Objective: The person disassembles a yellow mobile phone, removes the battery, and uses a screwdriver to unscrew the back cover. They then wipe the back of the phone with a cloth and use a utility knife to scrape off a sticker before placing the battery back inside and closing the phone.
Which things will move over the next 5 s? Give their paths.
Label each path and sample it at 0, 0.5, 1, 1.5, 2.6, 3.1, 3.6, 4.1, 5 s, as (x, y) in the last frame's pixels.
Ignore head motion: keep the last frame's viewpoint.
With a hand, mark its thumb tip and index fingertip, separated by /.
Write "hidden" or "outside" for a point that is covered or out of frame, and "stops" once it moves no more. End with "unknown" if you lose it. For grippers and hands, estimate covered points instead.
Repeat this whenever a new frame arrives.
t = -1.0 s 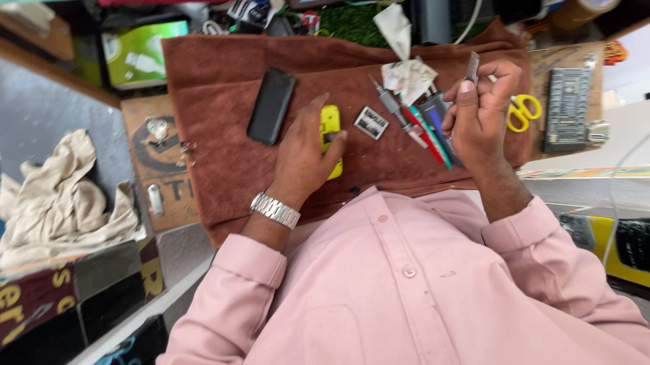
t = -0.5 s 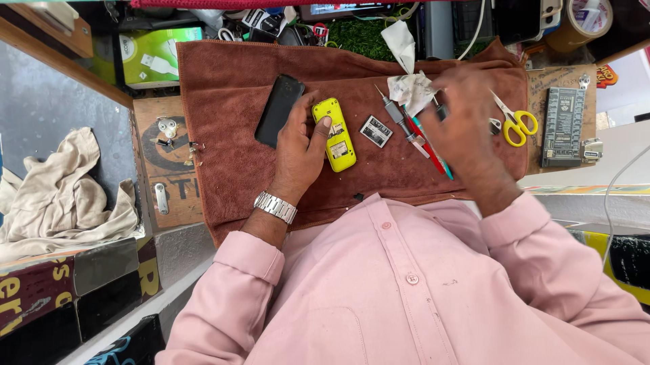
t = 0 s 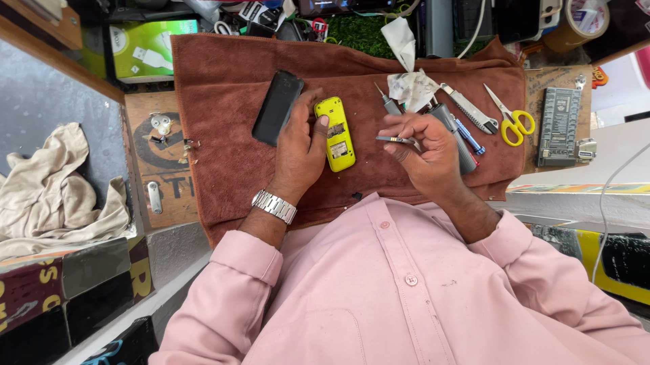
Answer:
small phone battery: (396, 139) (374, 133) (343, 139) (338, 144) (341, 139) (341, 139) (341, 139) (341, 139) hidden
black phone back cover: (277, 107) (277, 107) (277, 107) (277, 107) (277, 107) (277, 107) (289, 95) (319, 124) (340, 130)
left hand: (325, 120)/(317, 93) (325, 118)/(317, 93) (328, 118)/(320, 91) (326, 118)/(318, 90) (335, 130)/(322, 94) (332, 129)/(320, 92) (303, 117)/(282, 77) (321, 128)/(308, 106) (340, 145)/(316, 100)
right hand: (388, 147)/(402, 137) (373, 147)/(374, 130) (354, 140)/(352, 125) (340, 160)/(336, 127) (351, 20)/(366, 3) (344, 90)/(353, 43) (352, 146)/(359, 114) (346, 161)/(354, 114) (353, 171)/(343, 135)

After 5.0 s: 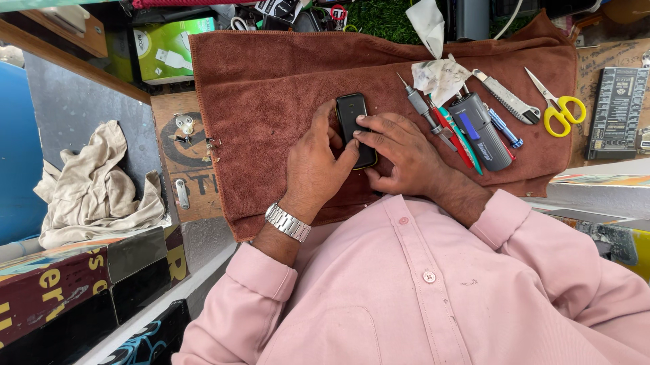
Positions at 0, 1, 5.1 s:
left hand: (355, 145)/(329, 100) (351, 162)/(340, 104) (365, 175)/(334, 91)
right hand: (370, 171)/(358, 136) (371, 175)/(362, 145) (380, 60)/(387, 25)

